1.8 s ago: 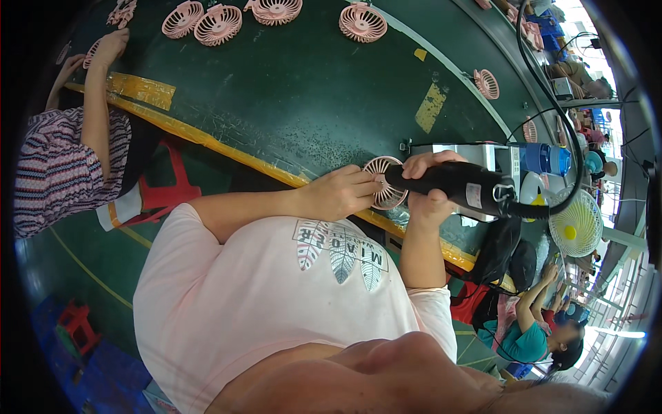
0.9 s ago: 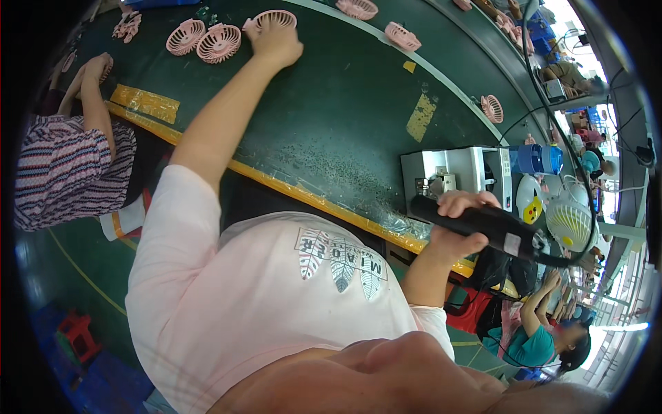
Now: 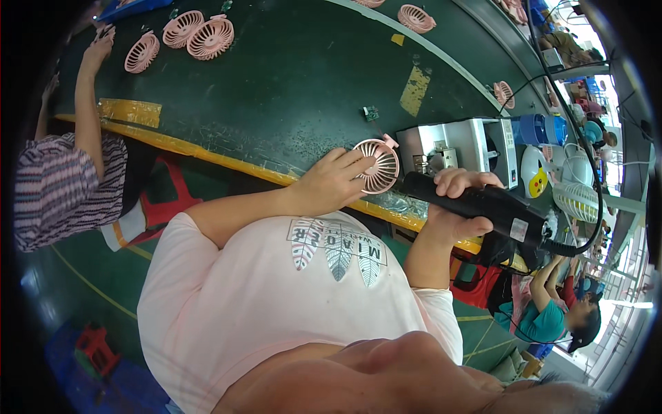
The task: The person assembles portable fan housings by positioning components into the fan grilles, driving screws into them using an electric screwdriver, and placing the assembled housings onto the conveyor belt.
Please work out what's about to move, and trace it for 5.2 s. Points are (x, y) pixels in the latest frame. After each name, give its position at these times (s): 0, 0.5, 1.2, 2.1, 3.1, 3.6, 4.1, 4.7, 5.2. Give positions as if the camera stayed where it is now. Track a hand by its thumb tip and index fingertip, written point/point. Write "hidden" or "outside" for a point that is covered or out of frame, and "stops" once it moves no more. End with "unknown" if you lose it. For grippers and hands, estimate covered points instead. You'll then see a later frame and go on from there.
black electric screwdriver: (476, 206) (448, 190) (505, 189) (440, 168) (504, 187) (449, 197) (448, 204) (479, 200) (427, 161)
pink fan housing: (374, 166) (373, 167) (374, 171) (375, 176) (324, 9) stops
pink fan housing: (210, 38) (210, 38) (210, 38) (210, 38) (366, 159) (370, 166) (366, 178) (370, 180) (369, 174)
right hand: (491, 238)/(484, 174) (436, 209)/(437, 160) (516, 209)/(512, 159) (422, 187)/(426, 137) (513, 201)/(505, 159) (442, 221)/(441, 163) (445, 228)/(440, 162) (492, 229)/(485, 165) (385, 184)/(399, 138)

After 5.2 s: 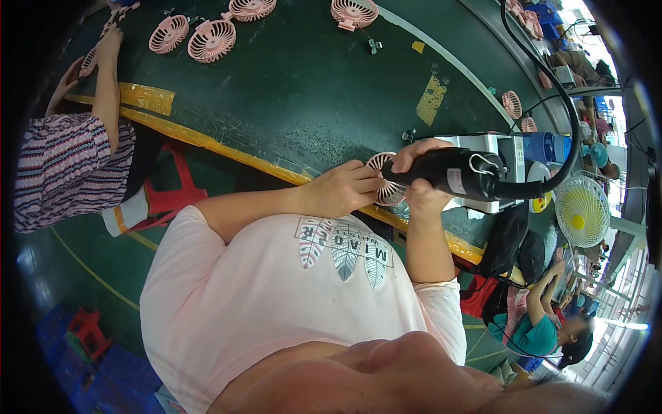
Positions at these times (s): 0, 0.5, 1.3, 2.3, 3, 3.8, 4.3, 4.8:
black electric screwdriver: (447, 172) (480, 200) hidden (461, 205) hidden hidden (449, 202) (445, 207)
pink fan housing: (387, 179) (385, 174) hidden (361, 59) hidden hidden (348, 38) (343, 40)
right hand: (406, 190)/(421, 147) (488, 224)/(480, 164) unknown

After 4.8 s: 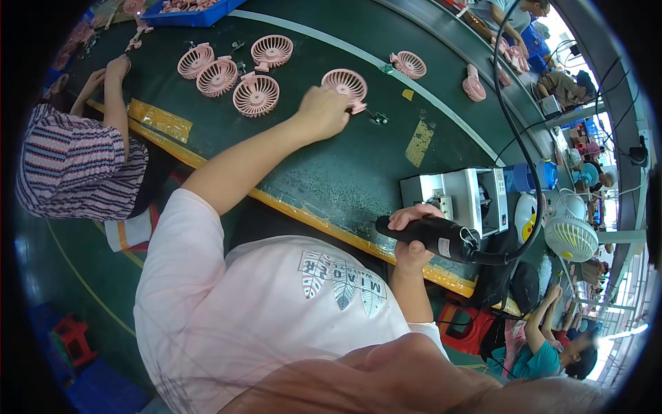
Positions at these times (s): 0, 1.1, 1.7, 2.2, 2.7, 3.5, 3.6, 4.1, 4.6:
black electric screwdriver: (430, 235) (475, 226) (438, 217) (493, 230) (445, 209) (469, 218) (464, 228) (493, 224) (449, 227)
pink fan housing: (343, 89) (427, 69) stops
pink fan housing: (255, 95) (378, 204) (378, 202) (376, 203) (375, 208) (364, 151) (369, 39) stops
pink fan housing: (271, 51) (271, 51) (271, 51) (271, 51) (271, 51) (271, 51) (271, 51) (355, 157) (376, 200)
left hand: (341, 116)/(344, 99) (370, 233)/(368, 223) (369, 233)/(371, 222) (356, 231)/(361, 225) (359, 238)/(365, 230) (365, 183)/(372, 173) (331, 76)/(329, 66) (343, 185)/(350, 180) (363, 228)/(364, 222)
right hand: (413, 252)/(422, 205) (488, 247)/(479, 201) (419, 229)/(427, 195) (495, 242)/(498, 204) (436, 227)/(441, 184) (479, 236)/(470, 189) (472, 248)/(467, 196) (500, 239)/(499, 201) (442, 245)/(444, 201)

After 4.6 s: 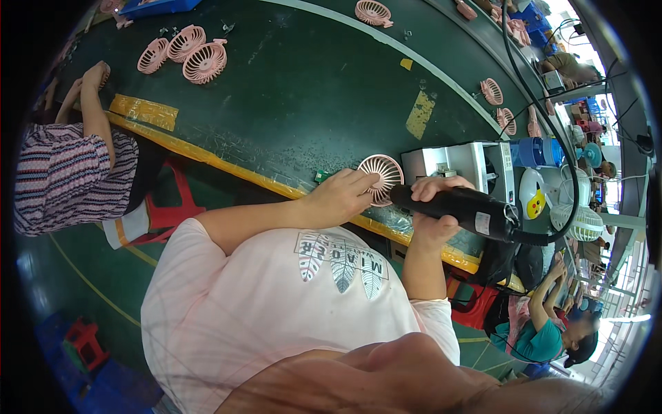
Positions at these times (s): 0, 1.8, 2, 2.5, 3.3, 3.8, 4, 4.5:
black electric screwdriver: (457, 209) (448, 182) (473, 200) (512, 227) (446, 189) (502, 202) (508, 197) (449, 171)
pink fan housing: (380, 180) (373, 189) (367, 139) (378, 10) stops
pink fan housing: (205, 62) (205, 62) (205, 62) (315, 128) (377, 168) stops
left hand: (365, 206)/(366, 199) (359, 211)/(365, 204) (362, 163)/(369, 152) (322, 160)/(323, 152) (368, 209)/(366, 197) (364, 205)/(363, 198) stops
right hand: (450, 229)/(451, 181) (441, 198)/(441, 157) (481, 218)/(473, 168) (520, 254)/(523, 200) (431, 205)/(431, 164) (513, 221)/(506, 171) (513, 205)/(509, 169) (437, 185)/(437, 143)

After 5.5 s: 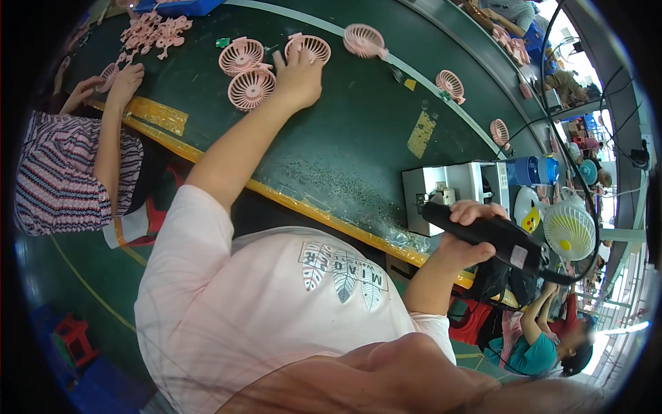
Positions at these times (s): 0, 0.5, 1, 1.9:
black electric screwdriver: (483, 235) (489, 226) (441, 218) (494, 226)
pink fan housing: (307, 52) (381, 195) stops
left hand: (315, 75)/(317, 57) (361, 218)/(370, 212) stops
right hand: (491, 257)/(493, 205) (501, 245)/(494, 199) (432, 234)/(435, 192) (510, 247)/(508, 201)

